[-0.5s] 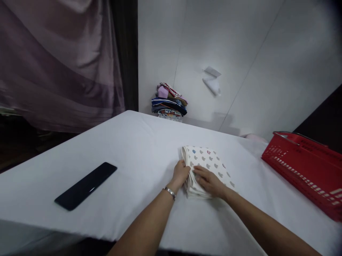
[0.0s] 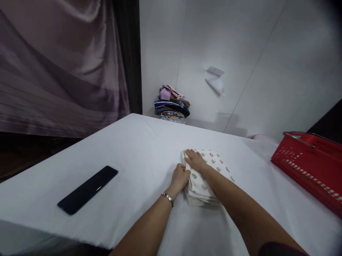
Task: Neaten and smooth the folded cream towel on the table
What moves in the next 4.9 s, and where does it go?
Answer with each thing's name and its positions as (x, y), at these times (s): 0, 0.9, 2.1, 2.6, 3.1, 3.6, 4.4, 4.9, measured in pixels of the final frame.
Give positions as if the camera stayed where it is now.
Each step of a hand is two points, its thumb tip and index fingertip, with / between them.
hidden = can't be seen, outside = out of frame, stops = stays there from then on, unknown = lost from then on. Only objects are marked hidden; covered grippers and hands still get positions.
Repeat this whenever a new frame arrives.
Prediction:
left hand: (187, 172)/(185, 168) (186, 171)/(183, 170) (188, 171)/(183, 173) (187, 172)/(184, 173) (190, 163)/(184, 164) (189, 154)/(184, 157) (186, 149)/(184, 153) unknown
right hand: (186, 158)/(185, 150) (223, 166)/(226, 163) (196, 194)/(194, 191) (197, 202)/(189, 193) (195, 207)/(187, 197) (194, 210)/(186, 197) (192, 214)/(185, 197) (190, 214)/(185, 196)

